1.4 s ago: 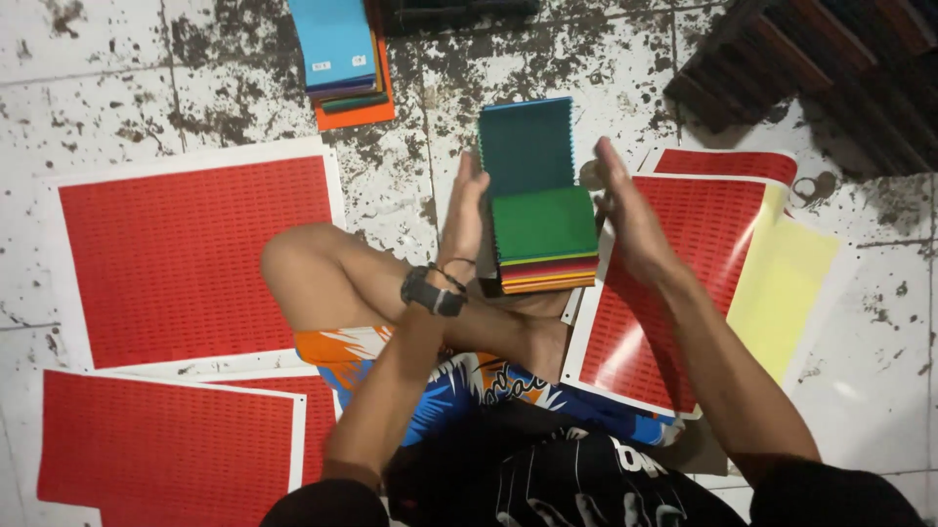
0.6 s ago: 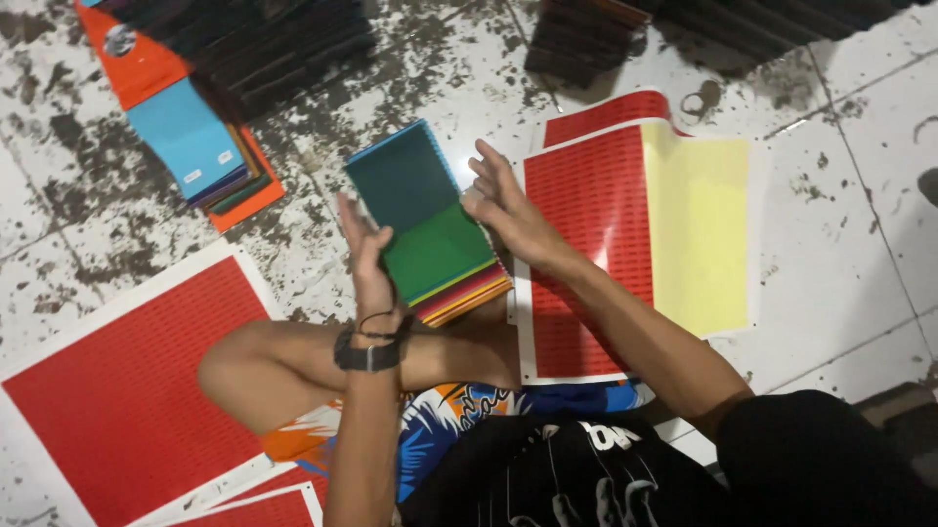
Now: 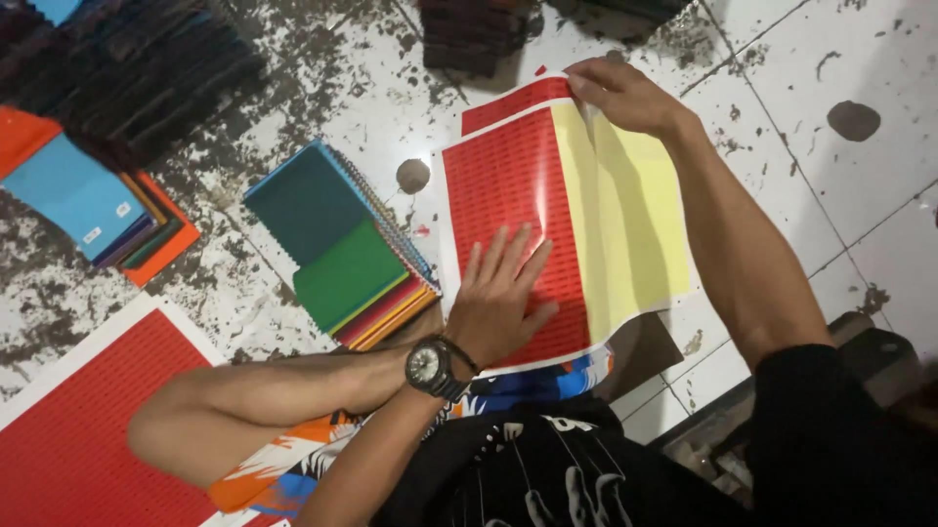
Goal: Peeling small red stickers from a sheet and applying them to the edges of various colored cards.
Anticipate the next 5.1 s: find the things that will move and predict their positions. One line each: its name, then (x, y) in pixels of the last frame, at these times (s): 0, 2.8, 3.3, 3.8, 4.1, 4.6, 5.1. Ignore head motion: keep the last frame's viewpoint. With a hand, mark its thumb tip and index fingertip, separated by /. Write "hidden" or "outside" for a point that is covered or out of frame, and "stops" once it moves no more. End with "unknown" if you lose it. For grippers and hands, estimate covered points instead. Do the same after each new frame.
curled, mostly red sticker sheet: (513, 102) hidden (541, 193) (527, 202) (522, 196) (509, 187) (514, 183)
half-peeled red and yellow sticker sheet: (564, 234) (666, 182) stops
left hand: (558, 302)/(549, 243) (484, 314)/(484, 291) (600, 280)/(605, 226) (560, 278)/(520, 211) (566, 266)/(510, 214) (569, 252)/(570, 202) (571, 257)/(578, 196)

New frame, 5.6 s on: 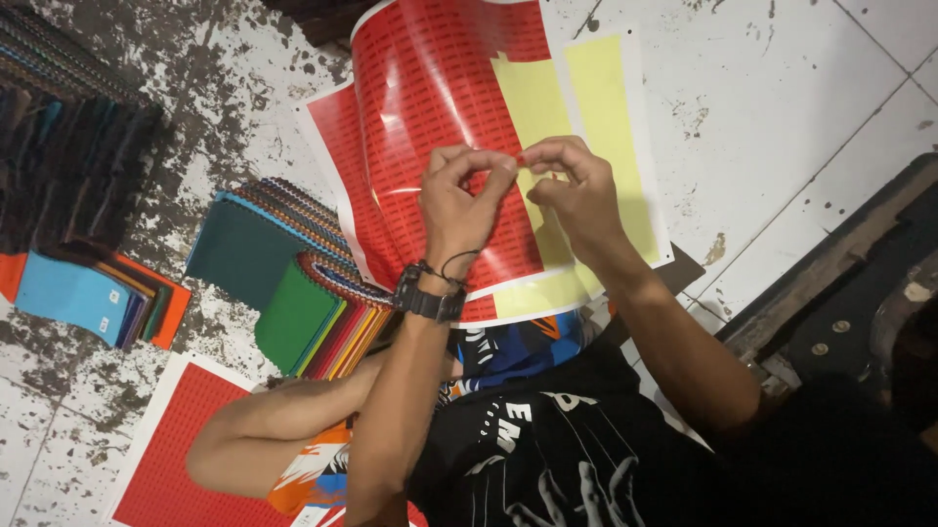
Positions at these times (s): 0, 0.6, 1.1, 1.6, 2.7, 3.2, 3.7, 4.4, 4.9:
left hand: (514, 169)/(505, 156) (501, 168)/(507, 106) (517, 167)/(484, 96) (497, 137)/(454, 77) (477, 104)/(453, 38) (491, 134)/(474, 84) (488, 135)/(482, 90) (525, 156)/(479, 97) (495, 132)/(475, 52)
right hand: (531, 186)/(525, 152) (509, 162)/(523, 151) (529, 142)/(528, 136) (507, 150)/(519, 153) (515, 135)/(515, 137) (506, 152)/(516, 149) (511, 154)/(520, 155) (540, 183)/(534, 164) (513, 148)/(517, 147)

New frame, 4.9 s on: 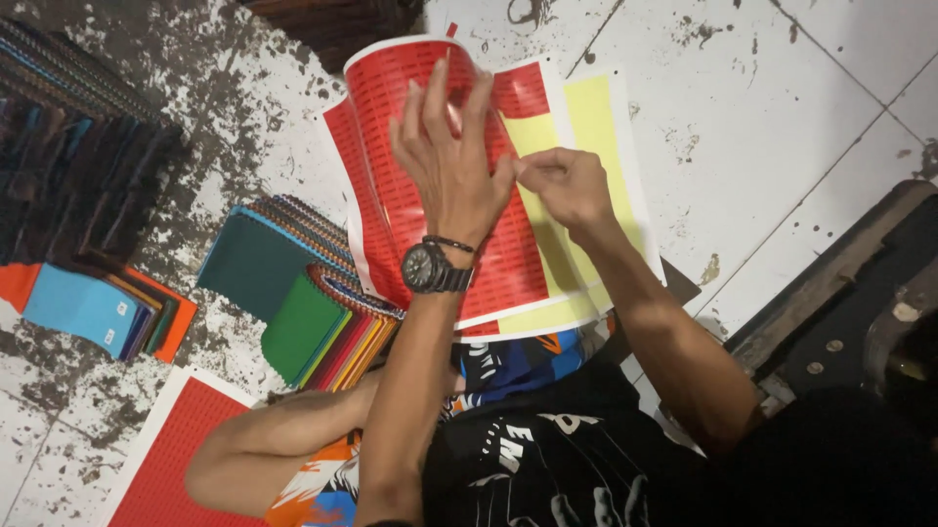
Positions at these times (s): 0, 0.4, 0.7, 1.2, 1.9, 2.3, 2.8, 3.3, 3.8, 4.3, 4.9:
curled, mostly red sticker sheet: (447, 179) (446, 175) (450, 171) (454, 160) stops
left hand: (499, 153)/(482, 79) (509, 157)/(478, 95) (493, 144)/(455, 93) (284, 207)/(257, 172) (84, 385)/(150, 337) (102, 376)/(173, 336) (202, 342)/(193, 321) (212, 324)/(215, 297) (211, 326)/(164, 300) (197, 340)/(141, 318) (203, 332)/(146, 305)
right hand: (515, 167)/(519, 168) (513, 163)/(521, 162) (522, 162)/(526, 163) (359, 254)/(366, 221) (175, 324)/(170, 321) (197, 335)/(193, 329) (223, 285)/(225, 286) (235, 273)/(243, 271) (222, 255)/(227, 256) (256, 260)/(259, 260) (225, 286)/(227, 280)

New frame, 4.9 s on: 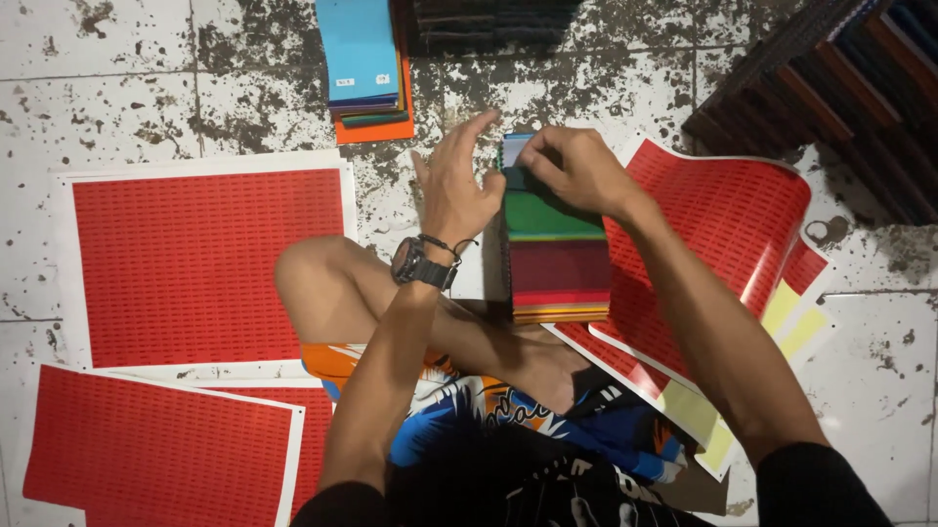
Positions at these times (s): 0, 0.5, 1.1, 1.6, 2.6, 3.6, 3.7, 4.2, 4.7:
left hand: (487, 172)/(496, 116) (490, 173)/(504, 122) (475, 177)/(503, 158) (486, 167)/(513, 153) (493, 167)/(501, 108) (477, 166)/(513, 153) (473, 163)/(508, 141) (485, 161)/(493, 97) (482, 161)/(498, 127)
right hand: (525, 163)/(524, 160) (527, 162)/(525, 150) (526, 153)/(527, 154) (540, 147)/(546, 143) (530, 161)/(530, 163) (540, 144)/(542, 145) (539, 148)/(543, 147) (535, 167)/(527, 161) (528, 159)/(527, 160)

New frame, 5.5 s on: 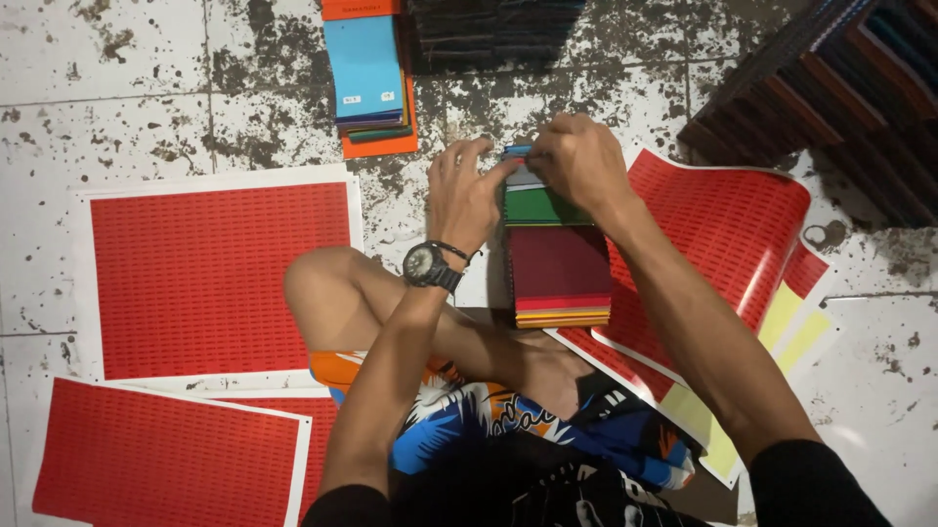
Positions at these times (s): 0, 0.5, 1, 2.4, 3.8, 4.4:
left hand: (488, 176)/(510, 168) (497, 131)/(504, 121) (470, 129)/(474, 117) (480, 186)/(501, 167) (515, 173)/(517, 164) (505, 171)/(515, 157)
right hand: (539, 162)/(538, 155) (530, 196)/(525, 185) (538, 174)/(535, 174) (544, 158)/(558, 167) (561, 227)/(540, 179) (558, 217)/(536, 164)

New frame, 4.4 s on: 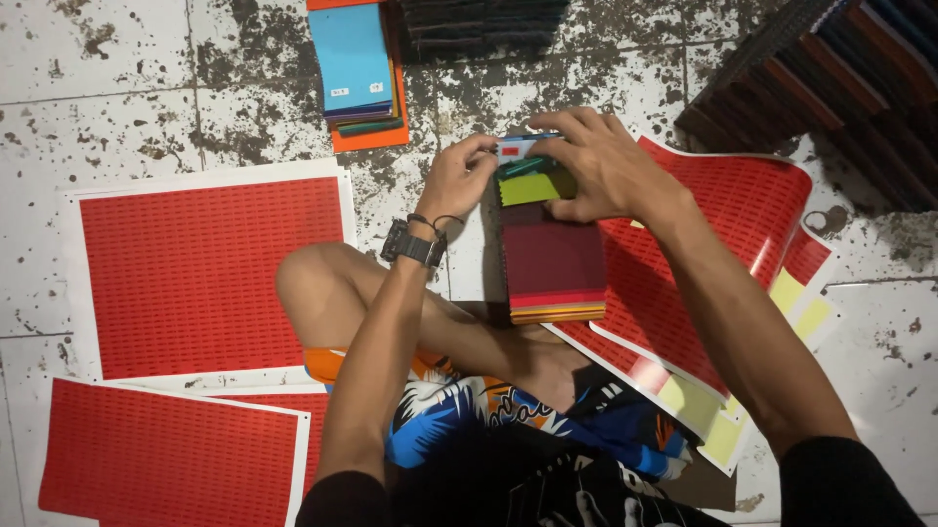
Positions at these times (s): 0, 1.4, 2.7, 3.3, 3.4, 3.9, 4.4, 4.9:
curled, mostly red sticker sheet: (705, 258) (705, 258) (705, 258) (705, 258) (705, 258) (705, 258) (722, 265) (697, 277)
left hand: (498, 162)/(508, 147) (491, 172)/(500, 138) (536, 254)/(499, 184) (533, 255)/(527, 234) (531, 253)/(533, 231) (557, 252)/(559, 226) (787, 306)/(809, 302) (754, 326)/(779, 290)
right hand: (553, 208)/(531, 154) (550, 228)/(541, 211) (567, 198)/(552, 173) (605, 213)/(562, 224) (605, 212)/(564, 221) (615, 225)/(587, 198) (771, 316)/(776, 301) (767, 307)/(765, 297)

